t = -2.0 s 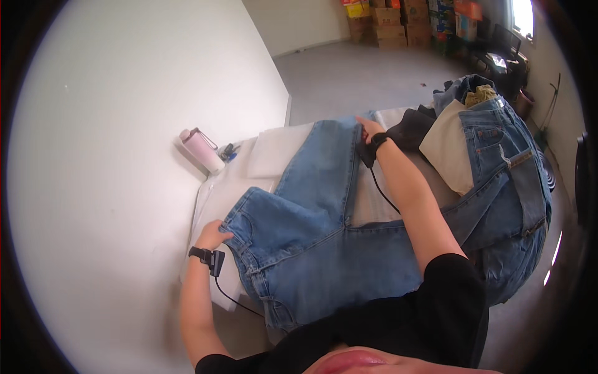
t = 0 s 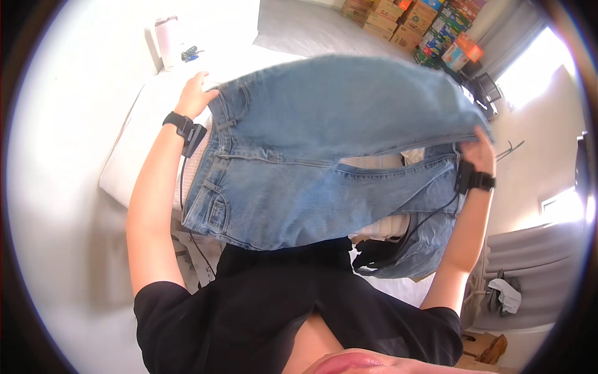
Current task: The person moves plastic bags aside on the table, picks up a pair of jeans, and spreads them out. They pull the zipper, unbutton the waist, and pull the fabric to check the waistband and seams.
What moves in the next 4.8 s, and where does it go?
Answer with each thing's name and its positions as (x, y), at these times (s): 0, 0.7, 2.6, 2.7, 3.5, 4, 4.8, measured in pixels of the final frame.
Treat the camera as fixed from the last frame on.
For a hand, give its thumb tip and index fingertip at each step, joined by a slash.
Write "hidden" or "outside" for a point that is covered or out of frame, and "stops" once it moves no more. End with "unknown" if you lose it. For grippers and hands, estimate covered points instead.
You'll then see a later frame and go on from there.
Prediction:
left hand: (215, 88)/(209, 75) (224, 151)/(221, 140) (261, 145)/(254, 144) (262, 145)/(255, 144) (261, 134)/(256, 136) (241, 134)/(237, 136) (218, 174)/(219, 160)
right hand: (480, 125)/(478, 120) (264, 159)/(255, 160) (266, 154)/(265, 156) (266, 154)/(264, 156) (272, 154)/(274, 157) (273, 155)/(273, 155) (271, 156)/(273, 152)

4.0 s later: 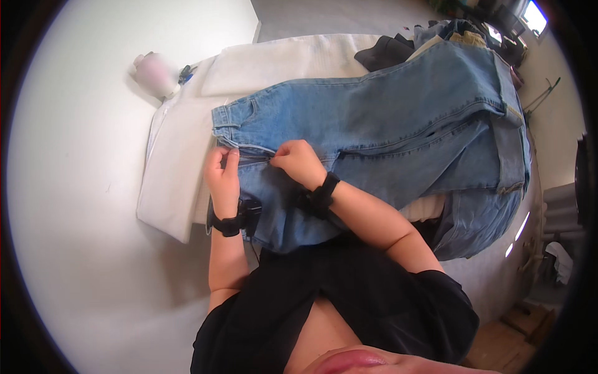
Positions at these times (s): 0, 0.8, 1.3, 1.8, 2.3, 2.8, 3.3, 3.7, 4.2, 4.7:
light blue cuffed jeans: (338, 151) (339, 149) (339, 147) (345, 151) (339, 151) (343, 152) (318, 136) stops
left hand: (237, 147)/(234, 150) (231, 187)/(230, 173) (234, 189)/(234, 179) (240, 186)/(227, 177) (230, 186)/(214, 177) (229, 180)/(222, 174) (200, 156)/(189, 151) (207, 195)/(196, 183) (202, 204)/(192, 194) (208, 201)/(202, 190)
right hand: (277, 156)/(280, 155) (277, 158)/(281, 150) (278, 159)/(281, 149) (343, 155)/(343, 146) (487, 177)/(501, 170) (506, 183)/(513, 177) (506, 175)/(514, 169) (536, 193)/(541, 189) (536, 171)/(533, 176) (524, 204)/(535, 198)

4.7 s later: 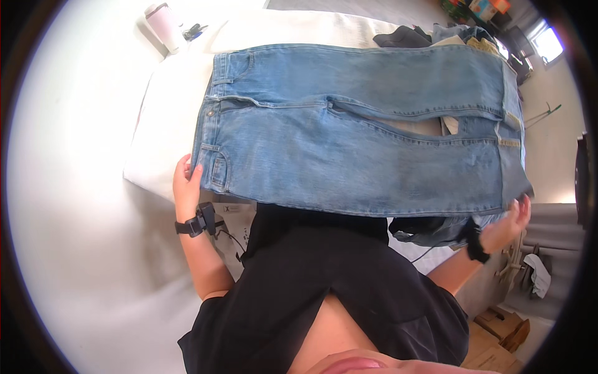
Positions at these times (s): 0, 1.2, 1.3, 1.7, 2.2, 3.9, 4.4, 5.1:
light blue cuffed jeans: (330, 105) (325, 104) (325, 104) (325, 104) (325, 104) (329, 105) (348, 125) (359, 132)
left hand: (202, 164)/(196, 153) (205, 161)/(200, 150) (204, 161)/(200, 150) (203, 162)/(198, 150) (203, 163)/(199, 151) (204, 105)/(207, 88) (306, 65)/(300, 55) (326, 78)/(324, 72)
right hand: (518, 197)/(527, 194) (389, 164)/(389, 158) stops

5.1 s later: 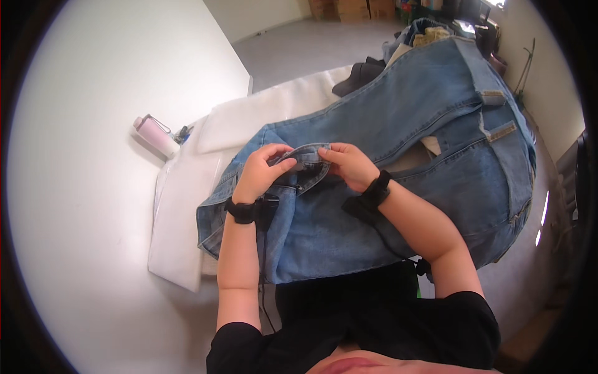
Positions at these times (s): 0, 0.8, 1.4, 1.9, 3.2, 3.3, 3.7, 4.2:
light blue cuffed jeans: (350, 192) (353, 194) (352, 203) stops
left hand: (293, 155)/(292, 149) (294, 159)/(294, 160) (300, 166)/(302, 167) (296, 164)/(300, 164) (295, 174)/(297, 165) (297, 179)/(299, 162) (293, 183)/(300, 155) (290, 172)/(298, 155)
right hand: (324, 145)/(316, 151) (326, 156)/(324, 160) (330, 154)/(322, 160) (329, 155)/(313, 162) (327, 155)/(326, 160) stops

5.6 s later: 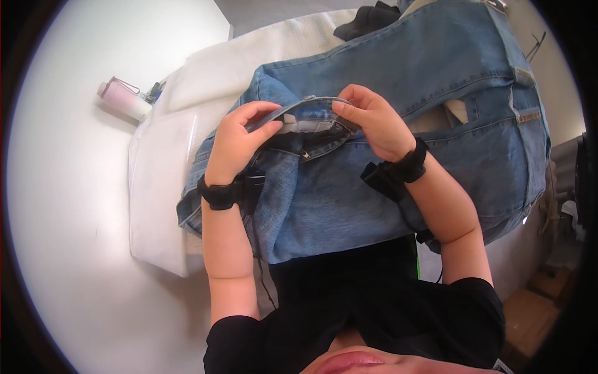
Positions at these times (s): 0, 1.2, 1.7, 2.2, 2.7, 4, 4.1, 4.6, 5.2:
light blue cuffed jeans: (357, 159) (390, 142) (379, 152) (377, 153) (375, 155) (373, 161) (372, 161) (371, 155) (370, 157)
left hand: (280, 118)/(279, 111) (300, 82)/(304, 79) (299, 101)/(300, 97) (288, 100)/(292, 97) (291, 98)/(295, 95) (299, 111)/(304, 99) (299, 113)/(304, 100) (279, 95)/(287, 106) (287, 108)/(289, 106)
right hand: (337, 104)/(337, 107) (379, 62)/(375, 62) (356, 85)/(352, 89) (369, 69)/(357, 99) (355, 89)/(352, 96) (346, 114)/(344, 94) (345, 114)/(344, 96) (347, 92)/(358, 106) (350, 95)/(353, 95)

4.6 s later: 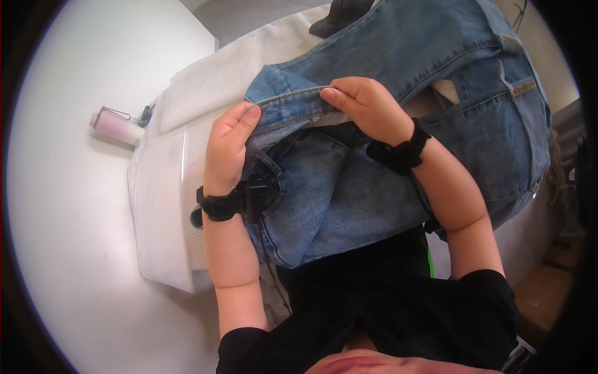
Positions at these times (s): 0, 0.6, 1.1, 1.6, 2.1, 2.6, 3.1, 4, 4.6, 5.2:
light blue cuffed jeans: (360, 151) (360, 153) (383, 157) (383, 153) (384, 172) (379, 167) (376, 166) (358, 173) (358, 162) (357, 165)
left hand: (257, 103)/(267, 113) (268, 116)/(271, 113) (218, 137)/(229, 122) (228, 122)/(242, 112) (286, 157)/(283, 159) (243, 174)/(248, 165) (241, 177)/(241, 164) (219, 209)/(222, 193) (184, 201)/(191, 194) (255, 217)/(235, 192)
right hand: (325, 90)/(340, 102) (329, 93)/(334, 92) (369, 42)/(360, 49) (371, 40)/(364, 35) (318, 138)/(309, 103) (331, 99)/(336, 104) (332, 83)/(335, 92) (322, 140)/(305, 119) (323, 130)/(321, 122) (328, 136)/(307, 112)

